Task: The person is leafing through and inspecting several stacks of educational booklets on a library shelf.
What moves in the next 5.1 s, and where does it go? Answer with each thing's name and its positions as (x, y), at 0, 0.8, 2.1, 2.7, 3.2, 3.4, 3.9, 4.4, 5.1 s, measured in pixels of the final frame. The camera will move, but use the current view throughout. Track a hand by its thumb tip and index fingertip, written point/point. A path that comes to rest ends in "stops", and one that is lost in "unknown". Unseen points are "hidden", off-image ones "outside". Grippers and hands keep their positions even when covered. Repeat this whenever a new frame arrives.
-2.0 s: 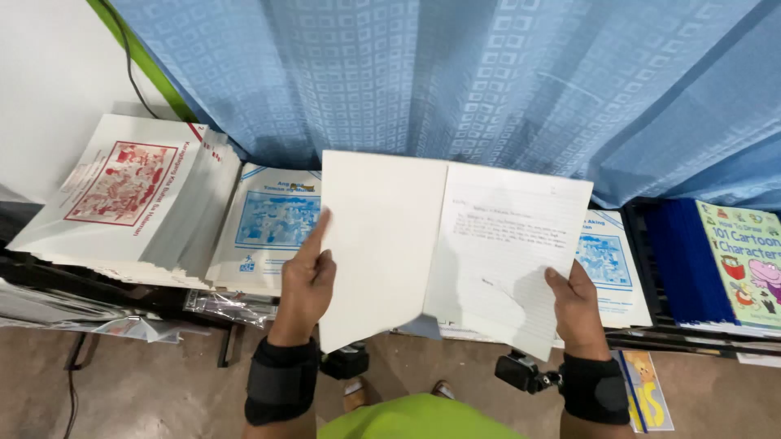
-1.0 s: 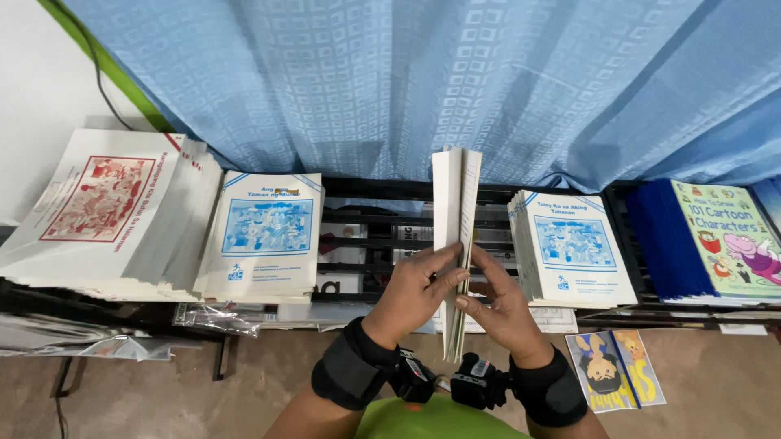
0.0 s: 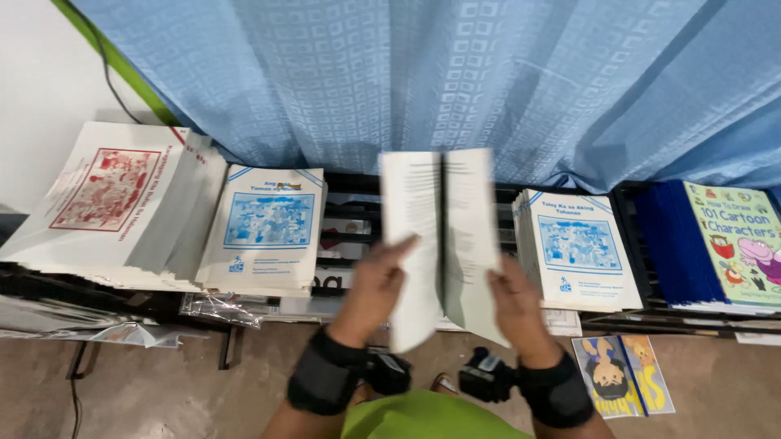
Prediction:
blue-and-white booklet "Pagliligtas sa Ating mga Yamang Lupa": (442, 244) (384, 246) (492, 247) (604, 254) (571, 253) (572, 250) (587, 252) stops
blue-and-white booklet "Ang Yaman" with torn title: (265, 227) (265, 227) (265, 227) (265, 227) (265, 227) (265, 227) (265, 227) (263, 224) (317, 204)
left hand: (398, 270)/(409, 235) (393, 272)/(399, 246) (417, 256)/(409, 223) (570, 262)/(575, 237) (532, 262)/(519, 243) (536, 265)/(519, 249) (440, 244)/(429, 229) (253, 266)/(208, 265) (264, 258)/(263, 246)
right hand: (493, 279)/(492, 264) (401, 288)/(402, 251) (511, 297)/(506, 282) (624, 299)/(638, 284) (611, 280)/(611, 274) (614, 274)/(612, 268) (627, 286)/(630, 282) (418, 280)/(415, 272) (392, 258)/(394, 241)

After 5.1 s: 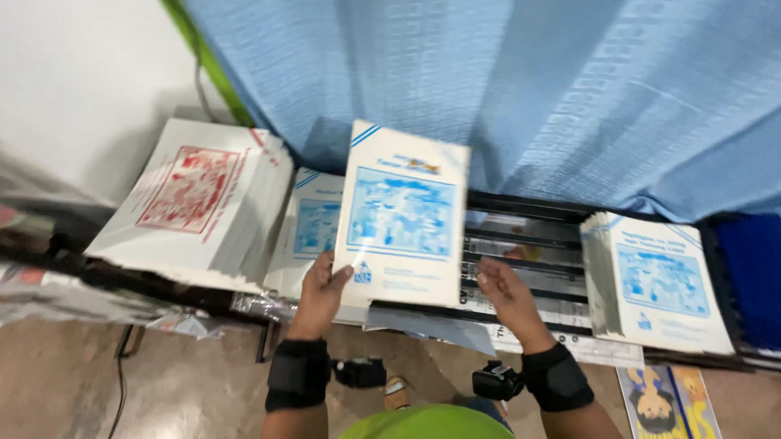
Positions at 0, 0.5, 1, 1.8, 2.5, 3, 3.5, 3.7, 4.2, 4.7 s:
blue-and-white booklet "Ang Yaman" with torn title: (402, 216) (578, 228) (673, 250) (601, 262) (646, 288) (607, 276) (564, 278) (567, 277) (570, 279) (576, 282)
left hand: (349, 269)/(348, 256) (572, 312)/(561, 238) (681, 318)/(693, 270) (525, 307)/(551, 269) (670, 334)/(648, 291) (541, 294)/(554, 277) (445, 268)/(451, 258) (459, 270)/(460, 224) (587, 314)/(580, 274) (581, 318)/(593, 284)
right hand: (484, 280)/(482, 261) (576, 299)/(570, 281) (645, 328)/(639, 289) (668, 305)/(659, 283) (628, 357)/(644, 293) (692, 329)/(687, 297) (686, 332)/(675, 309) (676, 331)/(666, 304) (576, 334)/(581, 286) (577, 332)/(582, 290)

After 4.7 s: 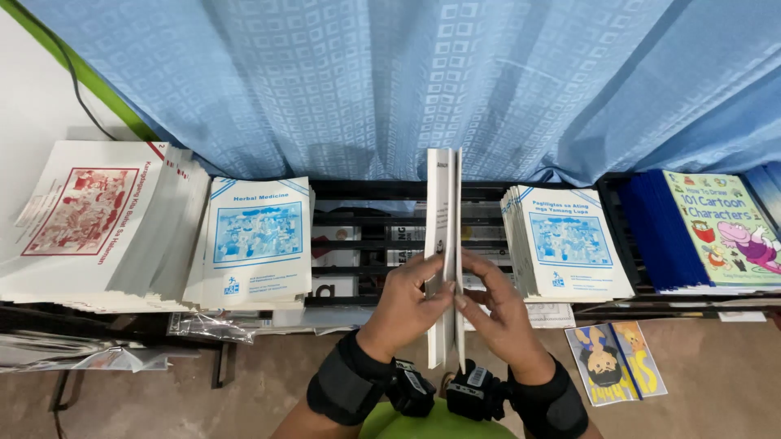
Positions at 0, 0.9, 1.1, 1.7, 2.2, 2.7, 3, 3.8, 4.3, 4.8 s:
blue-and-white booklet "Ang Yaman" with torn title: (445, 251) (433, 243) (413, 236) (420, 237) (515, 212) (580, 248) (566, 242) (572, 240) stops
left hand: (453, 283)/(460, 251) (414, 270)/(402, 230) (434, 260)/(419, 218) (367, 250)/(350, 205) (498, 253)/(501, 218) (546, 258)/(543, 237) (536, 256)/(524, 240) (446, 242)/(424, 219) (257, 292)/(208, 293) (253, 282)/(221, 279)
right hand: (457, 297)/(459, 258) (496, 278)/(492, 259) (426, 295)/(425, 257) (486, 289)/(479, 277) (522, 304)/(526, 280) (617, 281)/(632, 263) (602, 267)/(615, 250) (599, 264)/(603, 255) (363, 270)/(365, 259) (322, 260)/(328, 247)

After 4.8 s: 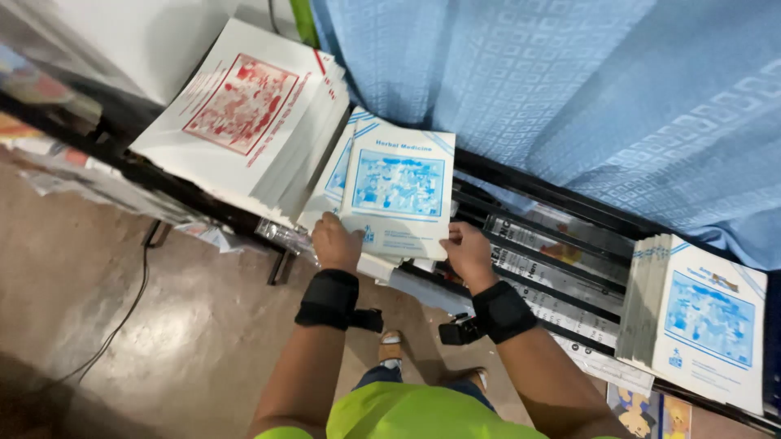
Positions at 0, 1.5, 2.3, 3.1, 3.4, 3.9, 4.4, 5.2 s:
blue-and-white booklet "Herbal Medicine": (398, 189) outside outside (710, 289) (693, 288) (755, 322) (759, 329) (707, 304)
left hand: (365, 233)/(336, 220) (771, 433)/(778, 324) (748, 411)/(753, 335) (578, 306)/(640, 274) (512, 272)/(548, 242) (750, 383)/(734, 321) (703, 356)/(735, 325) (605, 316)/(660, 269)
right hand: (440, 239)/(449, 226) (723, 427)/(708, 342) (697, 409)/(727, 323) (773, 352)/(767, 326) outside/(778, 345) (680, 374)/(700, 328) (693, 377)/(711, 333) (731, 365)/(737, 343)

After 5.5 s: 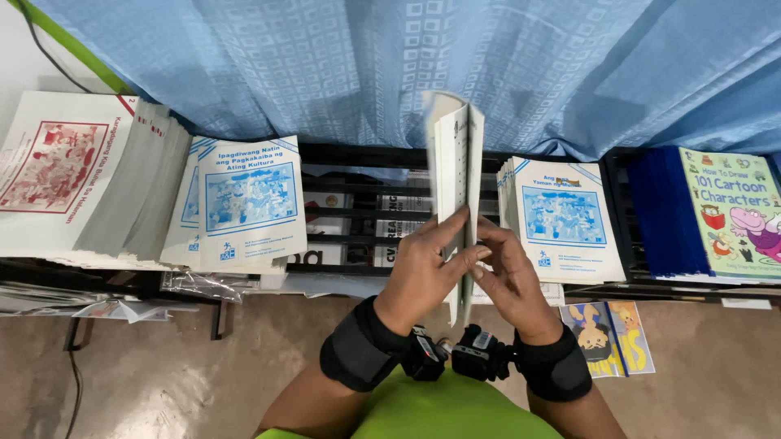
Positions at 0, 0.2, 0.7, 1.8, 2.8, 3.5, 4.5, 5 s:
blue-and-white booklet "Herbal Medicine": (456, 201) (468, 202) (472, 206) (448, 198) (434, 210) (414, 207) (454, 156) (557, 246)
left hand: (483, 251)/(467, 207) (482, 254)/(472, 209) (473, 250)/(477, 219) (472, 251)/(460, 208) (356, 223)/(357, 208) (431, 237)/(421, 188) (484, 225)/(470, 184) (525, 248)/(531, 223)
right hand: (475, 268)/(476, 233) (470, 276)/(481, 236) (477, 271)/(486, 235) (462, 268)/(464, 233) (535, 240)/(530, 226) (437, 262)/(432, 231) (483, 256)/(480, 236) (595, 289)/(608, 275)

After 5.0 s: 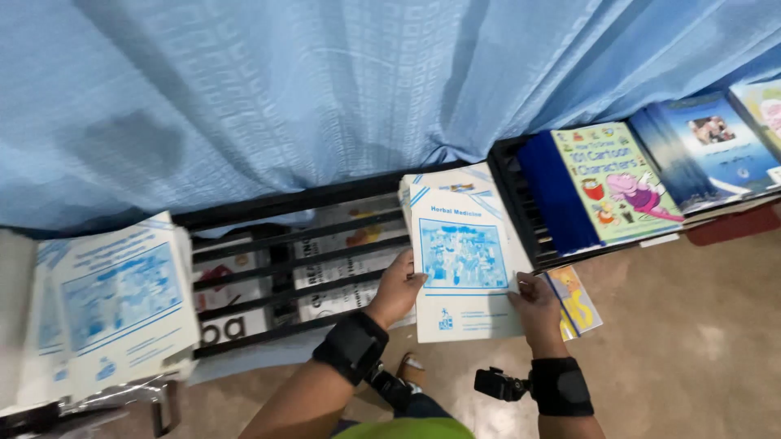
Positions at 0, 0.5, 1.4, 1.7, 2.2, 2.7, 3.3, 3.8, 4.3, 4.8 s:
blue-and-white booklet "Herbal Medicine": (464, 259) (462, 227) (478, 220) stops
blue-and-white booklet "Ipagdiwang Natin ang Pagkakaiba ng Ating Kultura": (120, 301) (120, 301) (120, 301) (115, 294) (140, 276) (192, 279) (340, 271) (360, 274) (327, 301) (292, 287)
left hand: (427, 276)/(427, 249) (427, 245)/(421, 229) (135, 336)/(71, 346) (139, 346)/(82, 339) (120, 345)/(118, 320) (249, 321)/(242, 270) (280, 305)/(235, 242) (386, 320)/(368, 280) (359, 320)/(351, 282) (211, 306)/(211, 285)
right hand: (508, 292)/(517, 275) (509, 241)/(511, 235) (391, 273)/(389, 267) (217, 295)/(226, 278) (238, 301)/(235, 282) (279, 343)/(279, 283) (446, 273)/(443, 248) (421, 283)/(416, 253) (367, 333)/(371, 269) (438, 280)/(432, 256)

